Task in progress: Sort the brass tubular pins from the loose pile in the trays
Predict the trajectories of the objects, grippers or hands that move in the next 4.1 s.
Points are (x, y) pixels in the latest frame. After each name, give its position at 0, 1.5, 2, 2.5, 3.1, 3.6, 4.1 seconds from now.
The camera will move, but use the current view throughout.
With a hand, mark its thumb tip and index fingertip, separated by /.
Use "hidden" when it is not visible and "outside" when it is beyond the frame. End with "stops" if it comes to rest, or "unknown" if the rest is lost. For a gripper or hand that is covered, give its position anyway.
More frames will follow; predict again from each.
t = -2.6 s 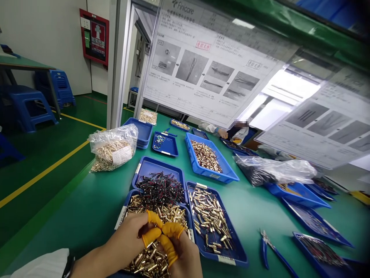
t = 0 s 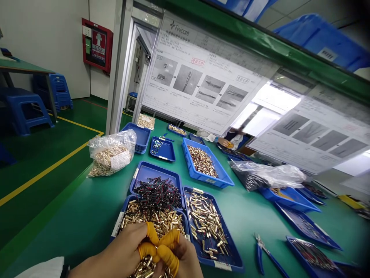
left hand: (140, 242)/(148, 250) (149, 255)/(159, 259) (155, 235)/(162, 237) (154, 240)/(155, 248) (154, 235)/(159, 234) (153, 235)/(158, 232) (152, 235)/(158, 238)
right hand: (157, 243)/(159, 248) (166, 212)/(170, 220) (159, 239)/(160, 240) (160, 240)/(153, 249) (153, 248)/(157, 244) (163, 239)/(162, 255) (160, 241)/(156, 242)

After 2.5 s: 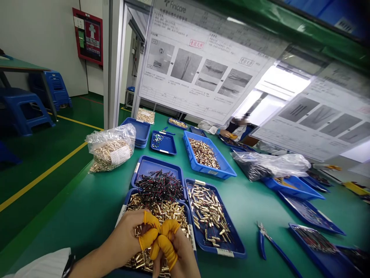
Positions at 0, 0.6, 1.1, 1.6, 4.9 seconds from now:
left hand: (156, 231)/(157, 238) (156, 226)/(160, 226) (155, 226)/(159, 223) (154, 226)/(160, 229) (143, 211)/(152, 206)
right hand: (161, 231)/(156, 239) (154, 238)/(159, 234) (164, 230)/(164, 245) (162, 232)/(158, 232) unknown

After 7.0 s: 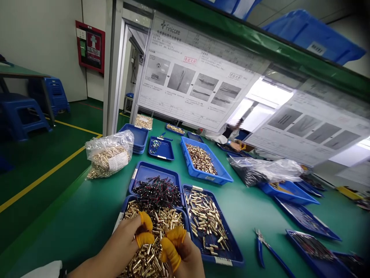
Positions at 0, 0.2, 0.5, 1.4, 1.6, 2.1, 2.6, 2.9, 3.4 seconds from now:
left hand: (144, 234)/(150, 235) (149, 233)/(150, 238) (148, 231)/(150, 240) (152, 235)/(152, 239) (147, 236)/(148, 249) (143, 254)/(154, 265) (128, 226)/(144, 220) (141, 230)/(156, 226) (153, 237)/(159, 235)
right hand: (162, 236)/(164, 244) (159, 239)/(156, 239) (158, 243)/(150, 244) (161, 240)/(160, 240) (154, 246)/(158, 253) (149, 263)/(157, 249) (177, 228)/(181, 218) (162, 238)/(158, 230) (155, 241)/(154, 239)

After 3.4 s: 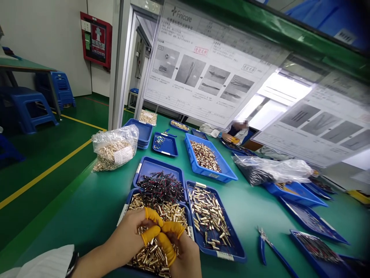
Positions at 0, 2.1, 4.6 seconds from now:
left hand: (157, 228)/(162, 227) (144, 226)/(156, 219) unknown
right hand: (159, 232)/(158, 230) (167, 227)/(161, 227) unknown

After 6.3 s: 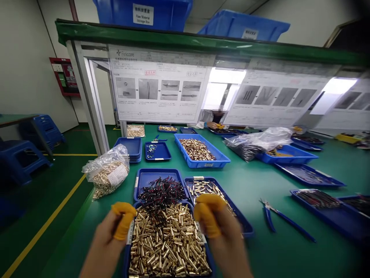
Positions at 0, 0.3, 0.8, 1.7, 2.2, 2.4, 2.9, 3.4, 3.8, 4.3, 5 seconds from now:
handful of brass tubular pins: hidden hidden (149, 231) (149, 238) (148, 237) (152, 243) (151, 239) (150, 235) (149, 232) (147, 233) hidden
right hand: (203, 212)/(198, 209) (174, 222)/(169, 226) (170, 230)/(167, 238) (162, 236)/(167, 247) (161, 234)/(171, 244) (156, 242)/(173, 248) (183, 212)/(189, 212) (169, 230)/(164, 234) (169, 231)/(165, 232) (158, 232)/(162, 237) (170, 225)/(171, 234)

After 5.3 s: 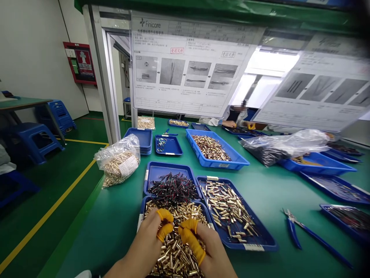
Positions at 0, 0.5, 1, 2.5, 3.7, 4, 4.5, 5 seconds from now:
brass tubular pin: hidden hidden (171, 229) (172, 238) hidden hidden hidden hidden
left hand: (161, 228)/(172, 227) (161, 227)/(173, 229) (164, 226)/(174, 228) (165, 232)/(168, 245) (160, 230)/(171, 233) (169, 225)/(176, 225) (170, 225)/(175, 224) (169, 224)/(173, 227)
right hand: (183, 229)/(183, 243) (187, 240)/(184, 249) (187, 240)/(182, 245) (175, 229)/(182, 254) (187, 218)/(183, 213) (176, 232)/(177, 226) (176, 231)/(175, 234) (177, 232)/(182, 243)

